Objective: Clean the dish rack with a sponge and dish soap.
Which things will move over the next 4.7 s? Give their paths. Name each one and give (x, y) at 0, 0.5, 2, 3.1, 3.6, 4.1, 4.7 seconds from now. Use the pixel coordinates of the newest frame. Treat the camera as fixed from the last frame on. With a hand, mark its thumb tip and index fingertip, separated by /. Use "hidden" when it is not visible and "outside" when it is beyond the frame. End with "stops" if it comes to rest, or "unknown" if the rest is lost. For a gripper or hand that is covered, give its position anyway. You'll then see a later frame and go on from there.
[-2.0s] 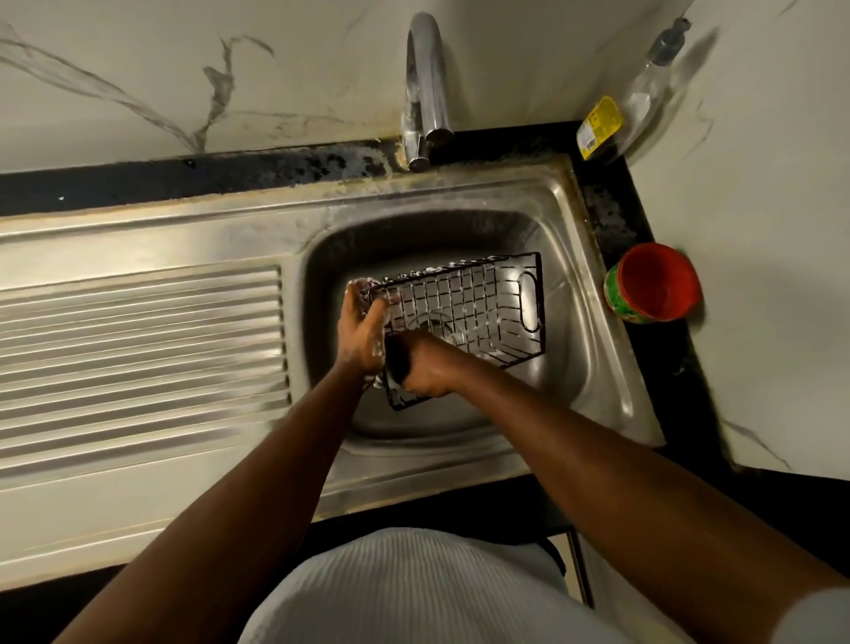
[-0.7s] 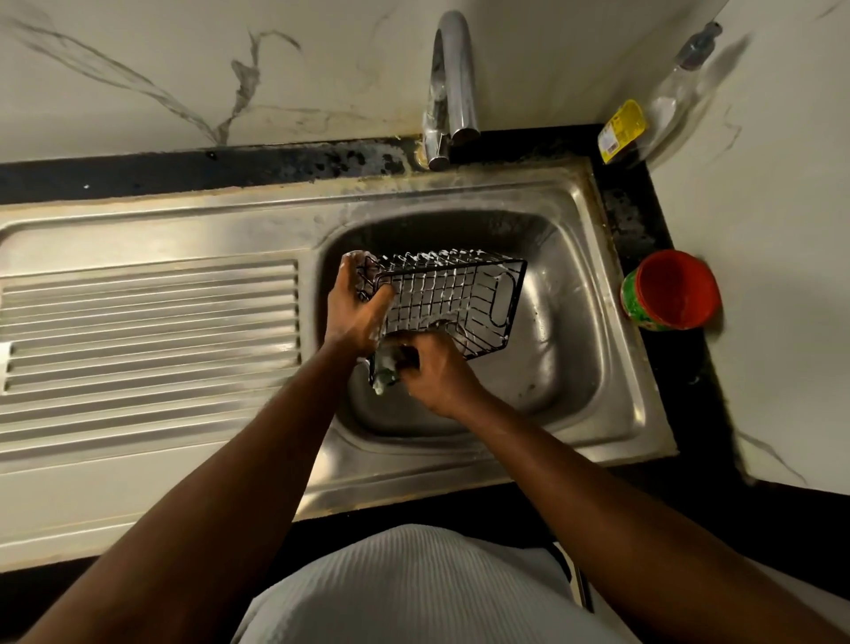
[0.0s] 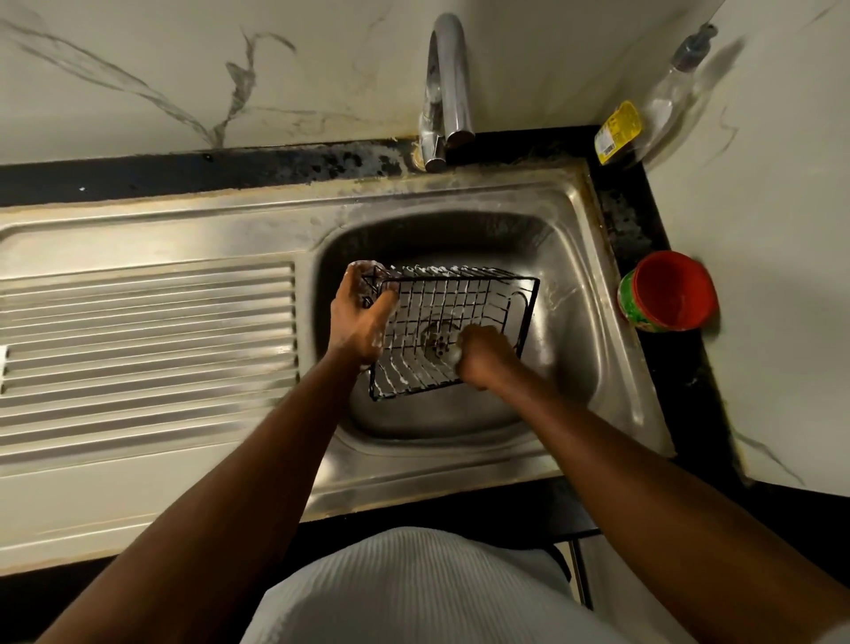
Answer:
black wire dish rack: (446, 325) (443, 334) (475, 325) (475, 304) (458, 309) (442, 314) (404, 338)
green sponge: (453, 353) (454, 299) (381, 310) (396, 305) (379, 346) (385, 354) (442, 327)
left hand: (400, 285)/(387, 274) (385, 305)/(372, 292) (388, 282)/(411, 306) (374, 256)/(409, 291) unknown
right hand: (462, 369)/(458, 351) (455, 310)/(456, 303) (389, 316)/(378, 306) (402, 314)/(395, 294) (385, 358)/(381, 349) (393, 364)/(384, 350) (446, 339)/(437, 330)

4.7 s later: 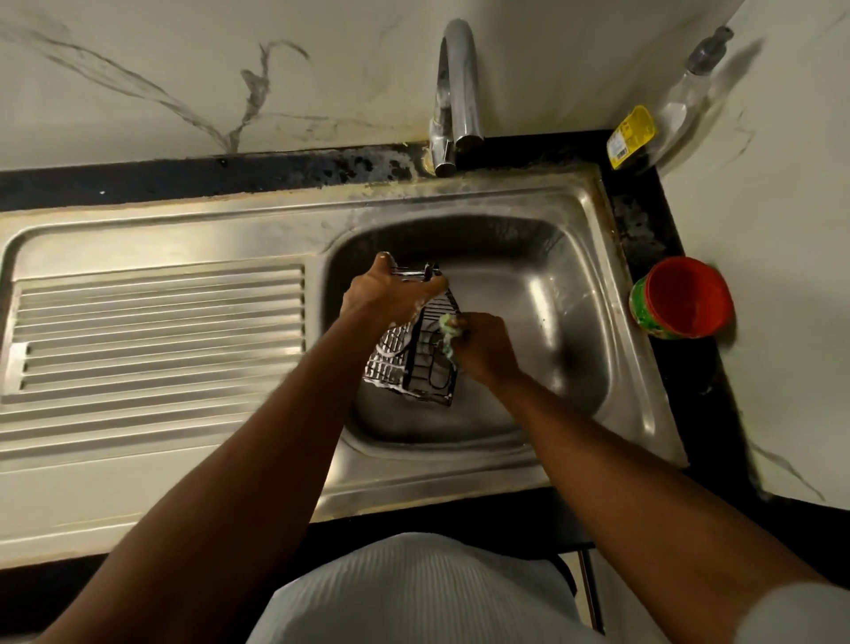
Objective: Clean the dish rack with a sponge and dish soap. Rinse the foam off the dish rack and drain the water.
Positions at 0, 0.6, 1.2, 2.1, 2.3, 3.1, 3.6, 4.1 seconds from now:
black wire dish rack: (412, 343) (425, 345) (432, 351) (429, 350) (439, 341) (502, 330) (462, 340) (442, 336)
green sponge: (450, 332) hidden hidden (496, 322) (529, 301) (693, 274) (698, 286) (698, 286)
left hand: (439, 274)/(391, 262) (459, 283)/(413, 267) (470, 290)/(423, 266) (460, 282)/(407, 269) (447, 271)/(410, 275) (469, 254)/(454, 272) (398, 289)/(413, 302) (374, 302)/(385, 314)
right hand: (454, 344)/(445, 336) (421, 346)/(414, 356) (440, 333)/(433, 345) (503, 323)/(502, 320) (541, 308)/(539, 305) (701, 273)/(707, 276) (499, 234)/(499, 227) (470, 167)/(443, 196)

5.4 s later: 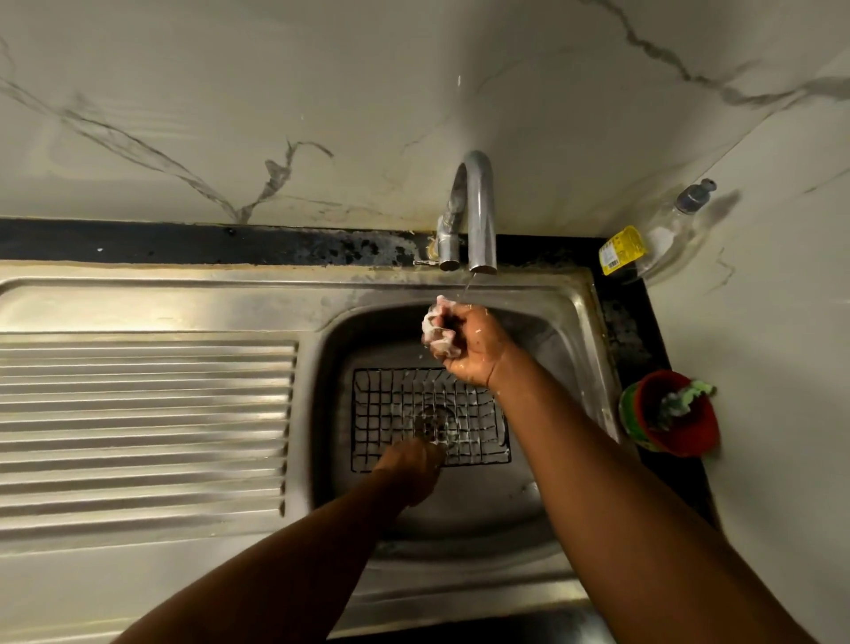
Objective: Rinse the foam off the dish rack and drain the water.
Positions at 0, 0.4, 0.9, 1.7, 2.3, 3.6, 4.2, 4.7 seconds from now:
black wire dish rack: (430, 418) (436, 413) (406, 394) (415, 380) (424, 389) (415, 392) (438, 366) (426, 377)
left hand: (437, 458)/(434, 449) (450, 377)/(447, 383) (407, 328)/(417, 322) (407, 330)/(419, 331) (400, 314)/(408, 358) (372, 310)/(388, 347) (413, 313)/(405, 343) (415, 303)/(406, 313)
right hand: (436, 306)/(439, 315) (442, 301)/(444, 324) (435, 312)/(448, 266) (467, 291)/(465, 310) (427, 281)/(438, 304) (397, 349)/(397, 307) (458, 289)/(467, 308) (441, 293)/(434, 308)

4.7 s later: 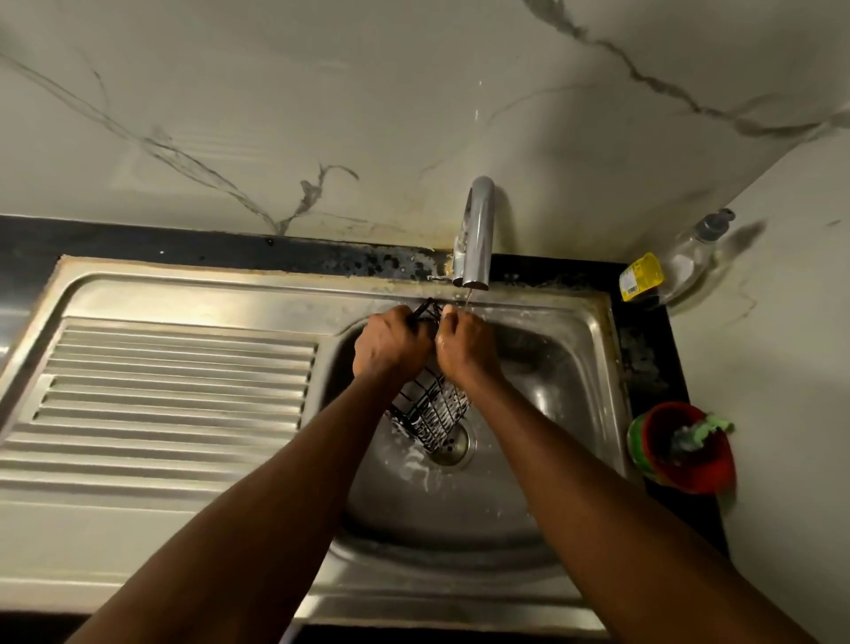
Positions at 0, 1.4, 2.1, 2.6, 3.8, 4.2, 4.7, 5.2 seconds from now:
black wire dish rack: (429, 388) (410, 389) (416, 389) (425, 388) (412, 397) (418, 399) (411, 381) (427, 375)
left hand: (424, 317)/(416, 326) (386, 317)/(383, 344) (392, 319)/(386, 347) (380, 317)/(380, 344) (353, 340)/(357, 349) (351, 343)/(351, 351) (412, 315)/(383, 328) (408, 297)/(388, 335)
right hand: (449, 309)/(444, 323) (455, 335)/(469, 353) (465, 341)/(459, 362) (393, 334)/(411, 328) (467, 369)/(473, 393) (409, 354)/(437, 354) (426, 314)/(420, 336) (464, 348)/(462, 367)

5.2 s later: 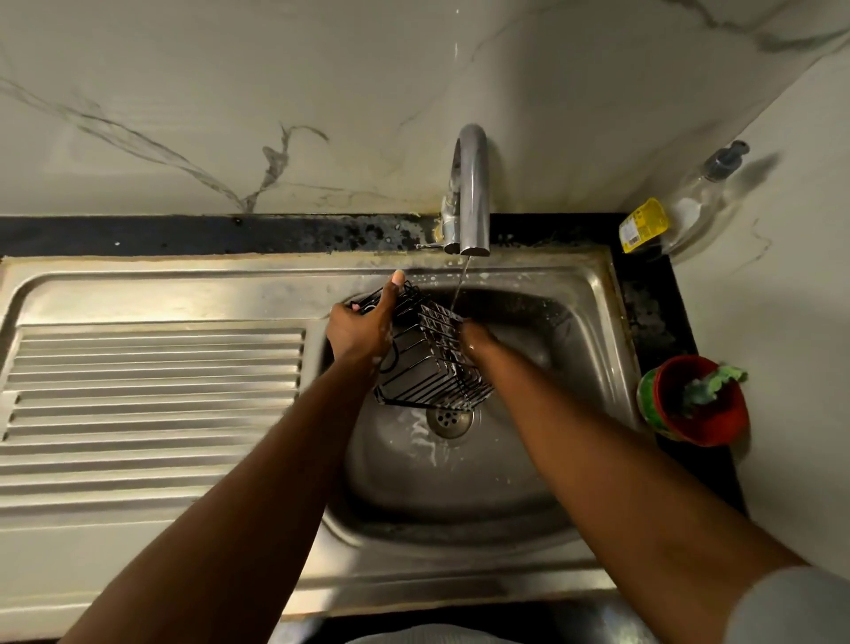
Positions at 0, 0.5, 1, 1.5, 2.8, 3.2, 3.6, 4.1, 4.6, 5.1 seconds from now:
black wire dish rack: (425, 351) (418, 352) (426, 355) (422, 350) (434, 344) (432, 340) (430, 337) (427, 334) (428, 335) (433, 339)
left hand: (397, 269)/(379, 312) (386, 270)/(378, 320) (387, 270)/(377, 320) (402, 268)/(386, 315) (372, 284)/(378, 320) (364, 288)/(368, 338) (373, 290)/(387, 319) (358, 292)/(349, 352) (444, 328)/(379, 292) (429, 324)/(374, 298)
right hand: (460, 316)/(458, 337) (413, 290)/(421, 306) (395, 299)/(416, 289) (443, 305)/(455, 323) (439, 283)/(418, 301) (451, 278)/(435, 311) (429, 311)/(429, 293) (460, 291)/(442, 296) (481, 285)/(479, 307) (433, 305)/(430, 273)

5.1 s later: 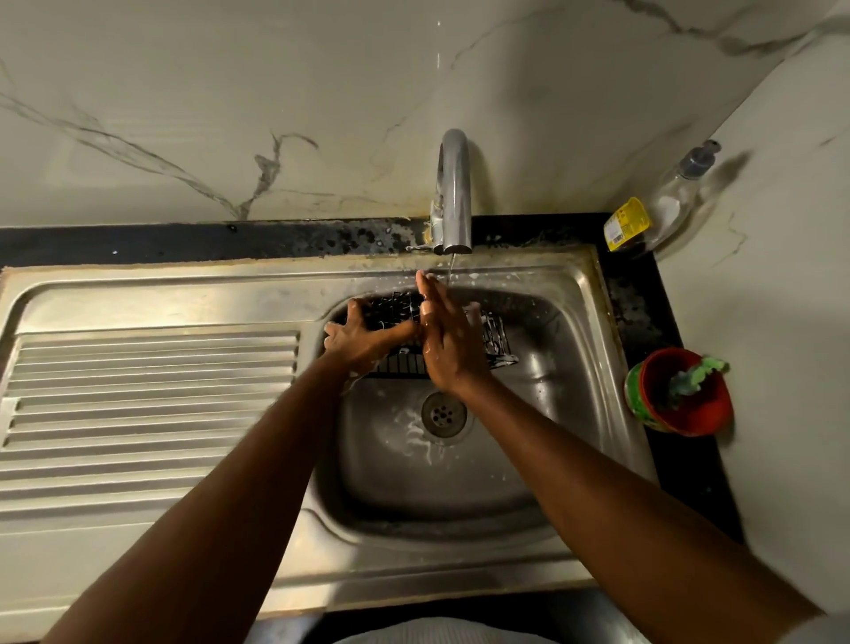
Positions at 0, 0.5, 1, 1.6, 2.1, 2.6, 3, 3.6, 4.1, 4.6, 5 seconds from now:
black wire dish rack: (425, 337) (426, 339) (426, 348) (434, 332) (447, 327) (451, 345) (444, 338) (446, 353) (421, 346) (428, 352) (426, 355)
left hand: (419, 322)/(368, 299) (422, 320)/(367, 304) (353, 343)/(372, 355) (354, 340)/(373, 357) (398, 273)/(410, 292) (496, 286)/(471, 291) (429, 277)/(411, 319) (481, 296)/(480, 273) (403, 272)/(396, 284) (417, 273)/(415, 311) (404, 283)/(403, 300)
right hand: (423, 303)/(421, 273) (479, 290)/(490, 315) (512, 335)/(485, 356) (502, 291)/(500, 307) (504, 295)/(491, 297) (502, 305)/(490, 329) (492, 297)/(473, 319) (497, 310)/(482, 324) (446, 294)/(448, 283) (469, 281)/(475, 279) (425, 269)/(433, 281)

